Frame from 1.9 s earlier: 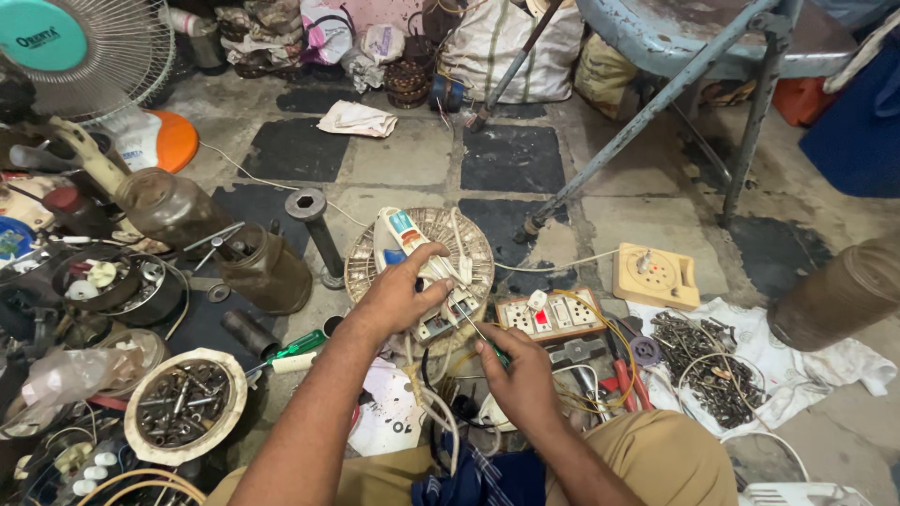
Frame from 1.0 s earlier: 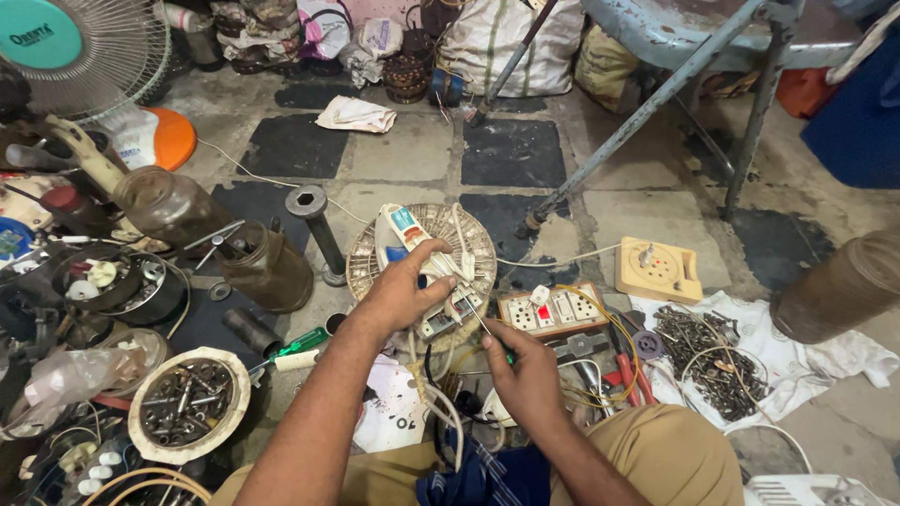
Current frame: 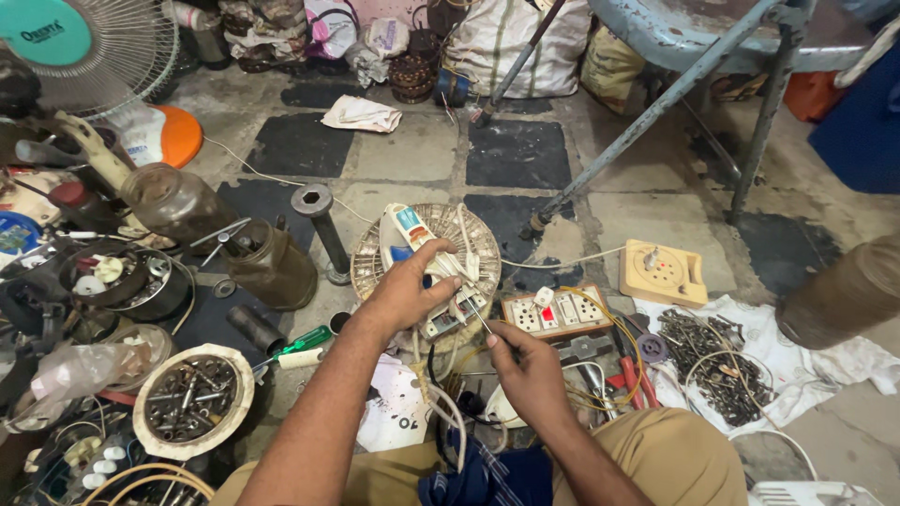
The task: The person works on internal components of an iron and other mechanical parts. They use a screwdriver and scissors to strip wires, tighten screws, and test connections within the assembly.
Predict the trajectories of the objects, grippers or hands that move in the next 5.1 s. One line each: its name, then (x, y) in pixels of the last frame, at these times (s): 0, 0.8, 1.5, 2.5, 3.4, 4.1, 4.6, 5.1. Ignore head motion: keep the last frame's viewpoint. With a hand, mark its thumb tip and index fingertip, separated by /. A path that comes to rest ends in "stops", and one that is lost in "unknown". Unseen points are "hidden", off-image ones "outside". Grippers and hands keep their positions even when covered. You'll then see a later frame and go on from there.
green-handled screwdriver: (492, 335) (488, 334) (499, 343) (490, 332) (490, 366) (533, 415) (520, 429) (523, 436)
beige braided power cord: (443, 399) (443, 399) (443, 399) (443, 399) (443, 399) (462, 423) (473, 415) (484, 422)
left hand: (458, 284)/(453, 250) (460, 284)/(453, 250) (460, 284)/(454, 251) (458, 288)/(449, 252) (455, 286)/(447, 249) (461, 345)/(451, 334) (488, 385)/(483, 377) (490, 392)/(486, 387)
right hand: (489, 340)/(486, 325) (487, 340)/(482, 326) (501, 330)/(479, 326) (489, 345)/(487, 333) (463, 287)/(464, 291) (513, 363)/(513, 363) (496, 375)/(485, 370) (501, 375)/(495, 376)

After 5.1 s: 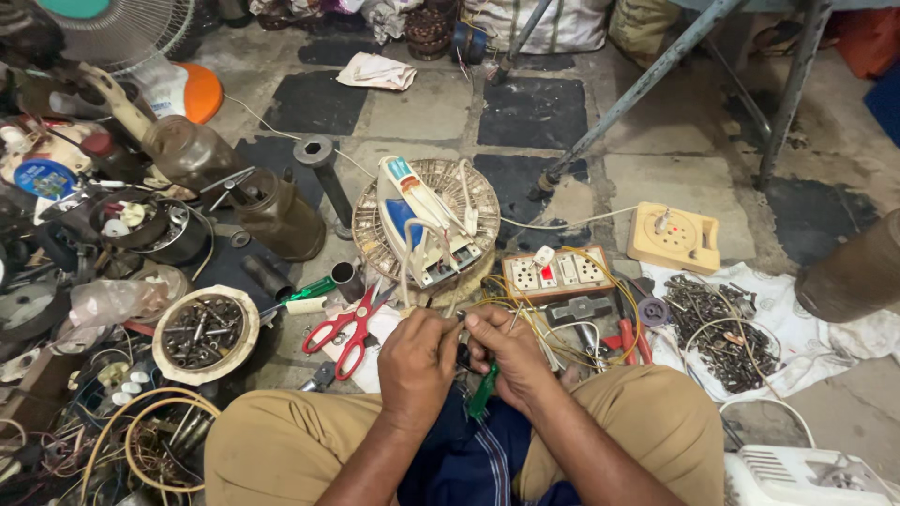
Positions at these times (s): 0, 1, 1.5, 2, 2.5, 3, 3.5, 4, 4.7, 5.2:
green-handled screwdriver: (489, 377) (487, 381) (489, 379) (485, 379) (490, 372) (491, 365) (493, 356) (494, 347) hidden hidden
beige braided power cord: (456, 363) (442, 384) (447, 381) (438, 371) (427, 352) (439, 367) (447, 371) (426, 344) (434, 329) (429, 331)
left hand: (454, 329)/(449, 324) (453, 337)/(449, 321) (455, 340)/(451, 319) (433, 339)/(418, 308) (371, 350)/(375, 340) (417, 330)/(422, 313) (437, 331)/(443, 329) (411, 260)/(395, 236) (436, 210)/(426, 191) (434, 210)/(423, 192)
right hand: (472, 319)/(468, 320) (468, 325)/(467, 333) (466, 328)/(458, 332) (472, 334)/(462, 322) (492, 326)/(489, 313) (454, 338)/(452, 328) (451, 338)/(450, 322) (464, 292)/(465, 285) (453, 239)/(453, 231) (454, 241)/(448, 233)

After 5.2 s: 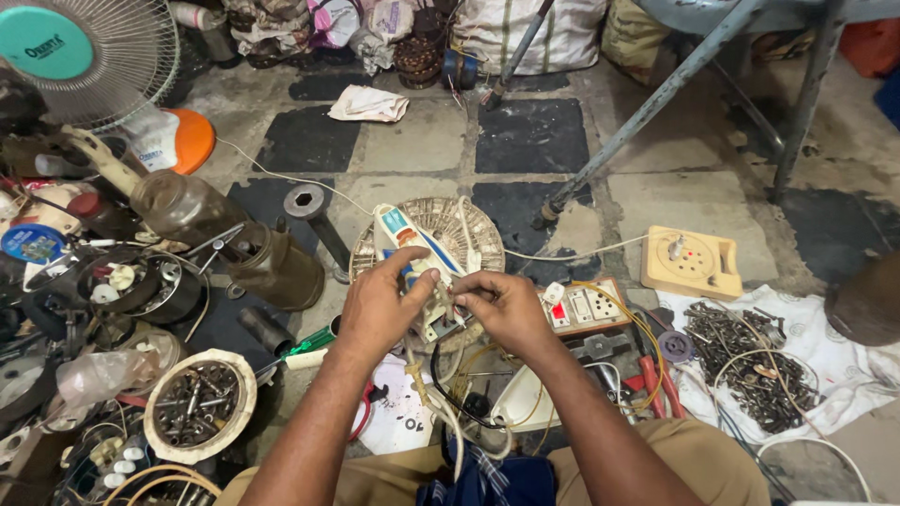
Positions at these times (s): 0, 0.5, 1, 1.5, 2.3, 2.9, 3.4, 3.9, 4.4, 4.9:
green-handled screwdriver: hidden hidden hidden hidden hidden (500, 372) (491, 348) (489, 346) (489, 346) (487, 331)
left hand: (437, 274)/(424, 252) (435, 275)/(423, 252) (433, 275)/(422, 253) (433, 274)/(422, 251) (454, 303)/(424, 255) stops
right hand: (461, 299)/(454, 289) (460, 300)/(456, 289) (458, 299)/(456, 291) (457, 296)/(457, 285) (459, 293)/(459, 290) (502, 346)/(497, 328) (483, 356)/(485, 325) (483, 356)/(482, 326) (486, 359)/(485, 327) (490, 335)/(485, 321)

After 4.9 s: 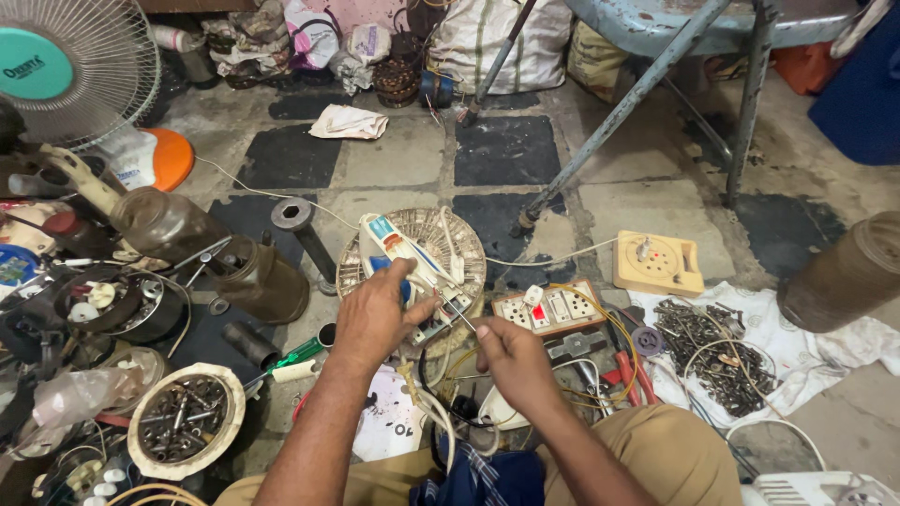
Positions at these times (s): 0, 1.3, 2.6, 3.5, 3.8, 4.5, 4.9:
green-handled screwdriver: (474, 329) (474, 324) (449, 398) (464, 309) (460, 310) (456, 301) (458, 301)
beige braided power cord: (433, 403) (433, 403) (409, 380) (426, 414) stops
left hand: (436, 302)/(411, 265) (435, 297)/(409, 266) (434, 394)/(436, 379) (428, 315)/(423, 305) stops
right hand: (476, 333)/(471, 320) (475, 323)/(478, 327) (442, 403)/(441, 387) (441, 313)/(443, 305) (438, 313)/(441, 301) stops

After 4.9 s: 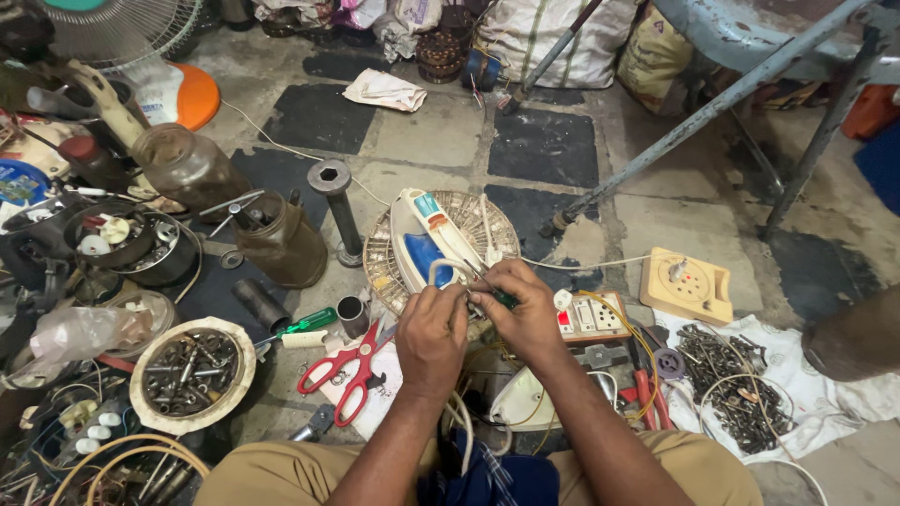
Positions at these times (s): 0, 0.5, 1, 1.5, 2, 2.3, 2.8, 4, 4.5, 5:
green-handled screwdriver: (496, 292) (492, 290) (496, 288) (497, 288) (497, 289) (506, 297) (502, 345) (507, 343) (495, 287) (502, 284)
left hand: (461, 302)/(459, 286) (463, 302)/(460, 284) (457, 301)/(457, 281) (459, 291)/(468, 256) (456, 290)/(458, 258) stops
right hand: (472, 298)/(473, 284) (472, 294)/(475, 283) (472, 293)/(476, 282) (469, 296)/(477, 284) (468, 294)/(480, 290) (485, 308)/(490, 296) (497, 357)/(498, 329) (496, 343)/(499, 331) (466, 293)/(479, 297) (466, 294)/(478, 293)

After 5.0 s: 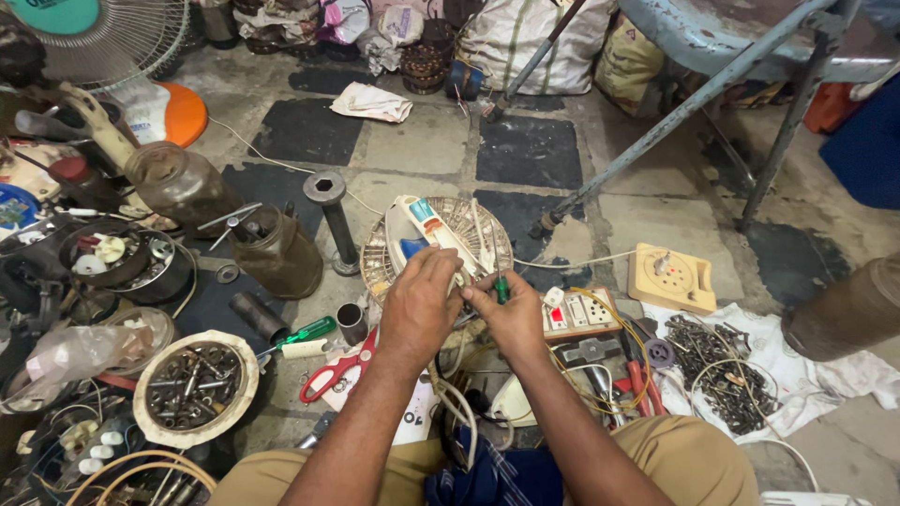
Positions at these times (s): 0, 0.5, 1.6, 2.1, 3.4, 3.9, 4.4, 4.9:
green-handled screwdriver: (499, 281) (496, 290) (498, 293) (502, 294) (502, 292) (504, 294) (510, 301) (504, 305)
beige braided power cord: (456, 394) (455, 392) (465, 394) (471, 406) (475, 409) (476, 411) (476, 403) (476, 402)
left hand: (458, 294)/(457, 263) (457, 291)/(457, 260) (466, 300)/(463, 289) (467, 309)/(467, 300) (460, 311)/(465, 293) (465, 309)/(463, 294) (466, 301)/(466, 291) (470, 302)/(468, 292)
right hand: (466, 293)/(477, 291) (470, 297)/(476, 295) (474, 298)/(474, 304) (474, 298)/(476, 300) (469, 300)/(475, 300) (477, 299)/(479, 295) (483, 302)/(482, 296) (475, 303)/(474, 298)

